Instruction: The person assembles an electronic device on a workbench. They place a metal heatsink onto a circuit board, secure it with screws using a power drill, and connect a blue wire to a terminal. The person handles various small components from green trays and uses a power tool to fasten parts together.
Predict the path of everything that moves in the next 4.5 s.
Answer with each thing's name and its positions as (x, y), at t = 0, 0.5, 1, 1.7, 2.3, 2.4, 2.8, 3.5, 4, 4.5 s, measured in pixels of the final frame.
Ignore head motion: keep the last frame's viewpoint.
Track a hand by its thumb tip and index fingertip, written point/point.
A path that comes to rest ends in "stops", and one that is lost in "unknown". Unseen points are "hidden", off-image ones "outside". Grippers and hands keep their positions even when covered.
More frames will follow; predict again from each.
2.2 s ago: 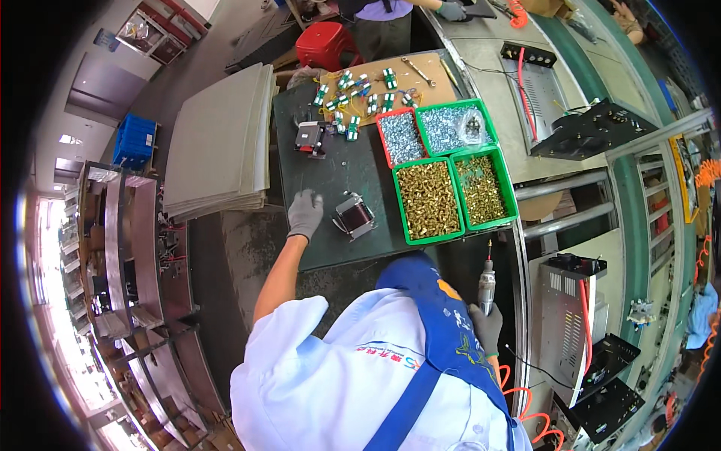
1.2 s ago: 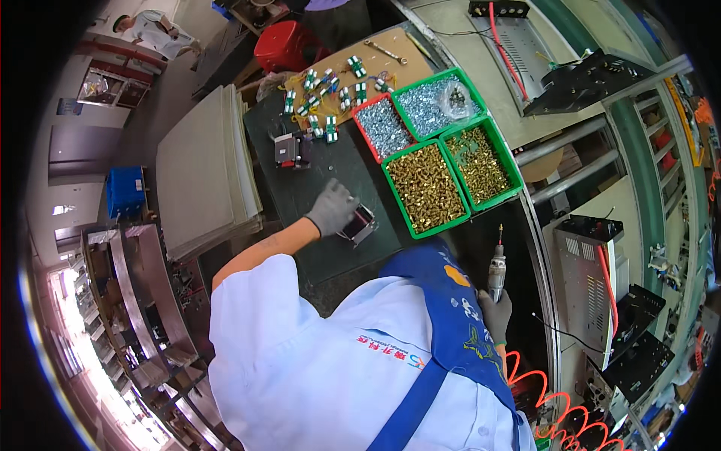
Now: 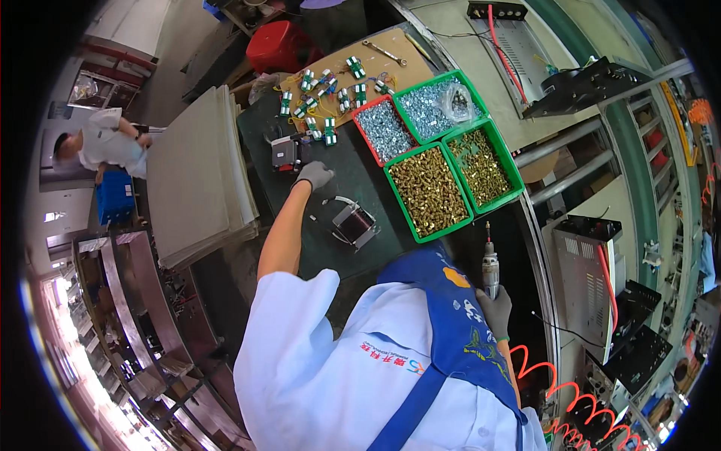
silver pneumatic screwdriver: (490, 271) (496, 279) (491, 275) (520, 291) (546, 303) (546, 301) (545, 301) (532, 298) stops
small transformer with metal bracket and leads: (354, 224) (354, 224) (359, 232) (353, 226) (432, 235) (468, 224) (634, 202) (561, 251) (549, 257) (548, 256)
left hand: (334, 175)/(325, 175) (363, 140)/(359, 131) (355, 234)/(370, 221) (362, 245)/(367, 217) (455, 278)/(461, 234) (488, 270)/(502, 226) (636, 231)/(663, 219) (580, 248)/(582, 267) (570, 252)/(571, 272) (569, 257)/(568, 275)
right hand: (481, 291)/(489, 293) (483, 298)/(490, 301) (478, 295)/(484, 300) (507, 303)/(508, 303) (537, 310)/(531, 311) (537, 308)/(531, 309) (537, 306)/(531, 309) (530, 297)/(523, 305) (529, 298)/(522, 305) (529, 292)/(521, 302)

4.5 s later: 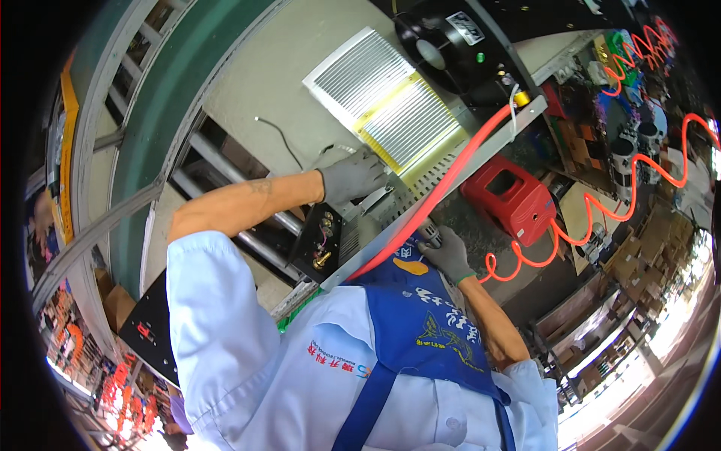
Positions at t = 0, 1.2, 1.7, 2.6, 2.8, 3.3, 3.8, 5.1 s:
silver pneumatic screwdriver: (429, 233) (441, 232) (477, 223) (463, 232) (467, 229) (467, 232) (457, 240) (431, 249)
left hand: (361, 190)/(385, 175) (303, 319)/(286, 316) (357, 335)/(351, 335) (351, 334)/(348, 334) (346, 337)/(346, 334) (349, 334)/(345, 331) (330, 328)/(329, 326) (382, 223)/(387, 222)
right hand: (421, 245)/(434, 239) (451, 258)/(457, 246) (480, 241)/(484, 234) (467, 251)/(471, 240) (469, 251)/(473, 240) (472, 249)/(476, 239) (467, 260)/(469, 250) (441, 271)/(449, 253)

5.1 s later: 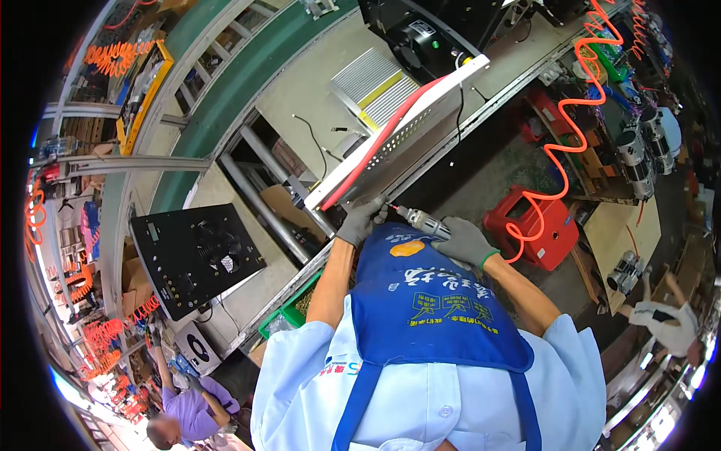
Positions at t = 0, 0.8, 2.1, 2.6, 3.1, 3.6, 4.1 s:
silver pneumatic screwdriver: (426, 223) (411, 221) (408, 222) (415, 232) (414, 232) (412, 237) (408, 229)
left hand: (379, 194)/(386, 198) (370, 187)/(380, 191) (349, 162)/(340, 173) (358, 156)/(356, 168) (356, 151)/(369, 159) (355, 149)/(366, 163) (346, 155)/(353, 163)
right hand: (436, 245)/(446, 232) (416, 241)/(426, 235) (403, 239)/(417, 235) stops

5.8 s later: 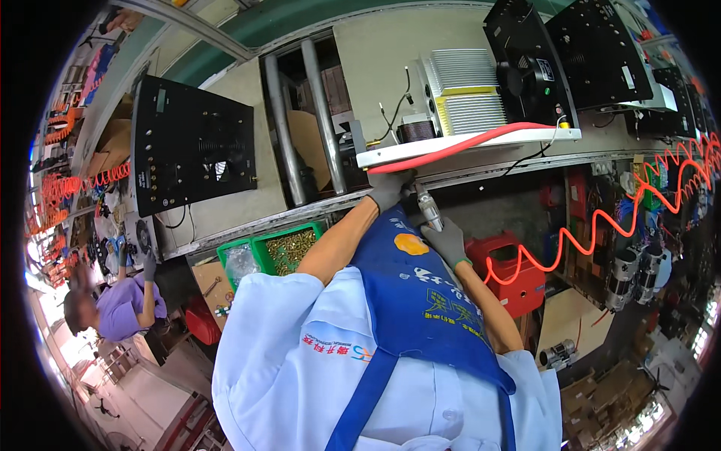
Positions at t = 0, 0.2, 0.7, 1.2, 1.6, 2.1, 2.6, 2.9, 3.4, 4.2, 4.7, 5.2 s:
silver pneumatic screwdriver: (429, 210) (425, 209) (421, 211) (415, 208) (413, 204) (411, 202) (429, 219) (445, 231) (451, 212) (441, 205) (438, 203) (436, 198)
left hand: (412, 169)/(415, 173) (404, 163)/(412, 164) (403, 164)/(412, 163) (396, 176)/(402, 175) (383, 180)/(385, 182) (382, 177)/(385, 182) (406, 178)/(409, 181) (419, 189)/(422, 194) (435, 172)/(436, 179) (434, 170)/(436, 170) stops
right hand: (424, 229)/(434, 227) (419, 224)/(429, 224) (414, 225)/(423, 226) (406, 220)/(414, 223) (405, 217)/(412, 221) (403, 216)/(412, 219) (427, 239)/(436, 235) (441, 250)/(447, 244) (445, 231)/(451, 229) (434, 217)/(441, 219) (432, 216)/(438, 217) (429, 211)/(436, 214)

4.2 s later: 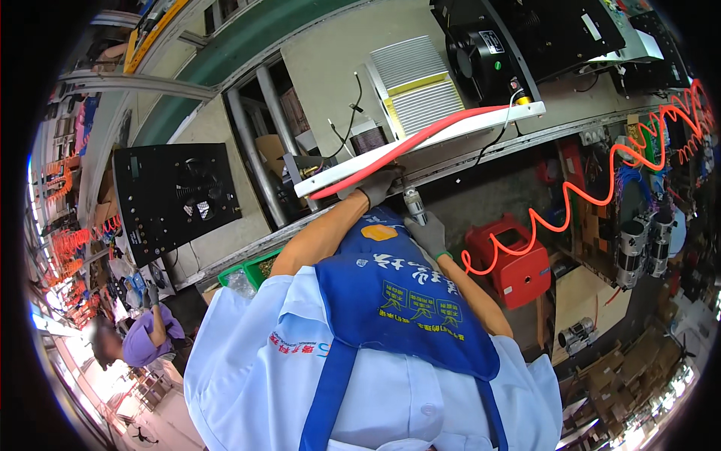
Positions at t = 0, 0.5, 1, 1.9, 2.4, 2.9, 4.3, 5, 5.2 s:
silver pneumatic screwdriver: (415, 205) (412, 204) (409, 199) (413, 205) (422, 201) (417, 202) (389, 212) stops
left hand: (402, 171)/(404, 171) (401, 171)/(403, 176) (399, 166)/(402, 173) (398, 187)/(398, 188) (415, 172)/(417, 176) (408, 164)/(407, 168) (374, 176)/(371, 177) stops
right hand: (407, 220)/(418, 219) (405, 218)/(414, 218) (402, 214)/(413, 215) (404, 223)/(416, 220) (413, 219)/(423, 216) (408, 217)/(419, 217) (381, 231)/(395, 226) stops

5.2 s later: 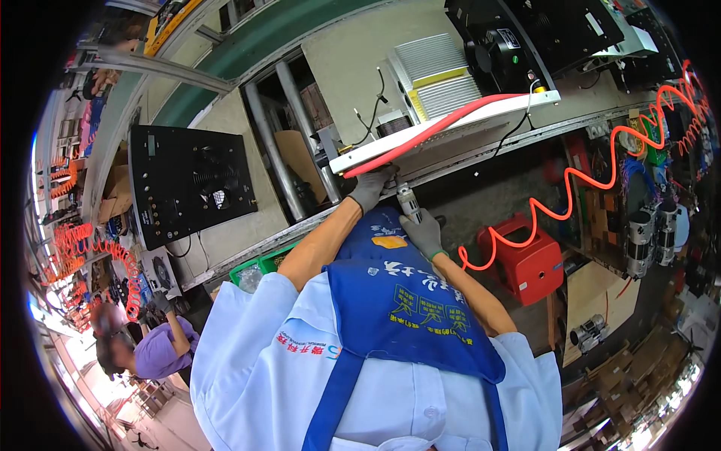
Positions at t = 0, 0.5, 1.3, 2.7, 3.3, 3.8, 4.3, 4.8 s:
silver pneumatic screwdriver: (409, 203) (409, 206) (407, 206) (406, 206) (508, 221) (584, 154) (585, 150) (585, 147)
left hand: (397, 168)/(394, 169) (397, 171)/(398, 173) (396, 170)/(393, 171) (397, 166)/(397, 174) (389, 174)/(386, 175) (396, 181)/(394, 174) (414, 178)/(419, 182) (447, 158)/(446, 163)
right hand: (402, 218)/(413, 218) (400, 223)/(413, 222) (399, 221)/(413, 218) (397, 219)/(412, 217) (504, 236)/(511, 234) (582, 153)/(584, 160) (583, 136)/(583, 137) (617, 179)/(616, 185)

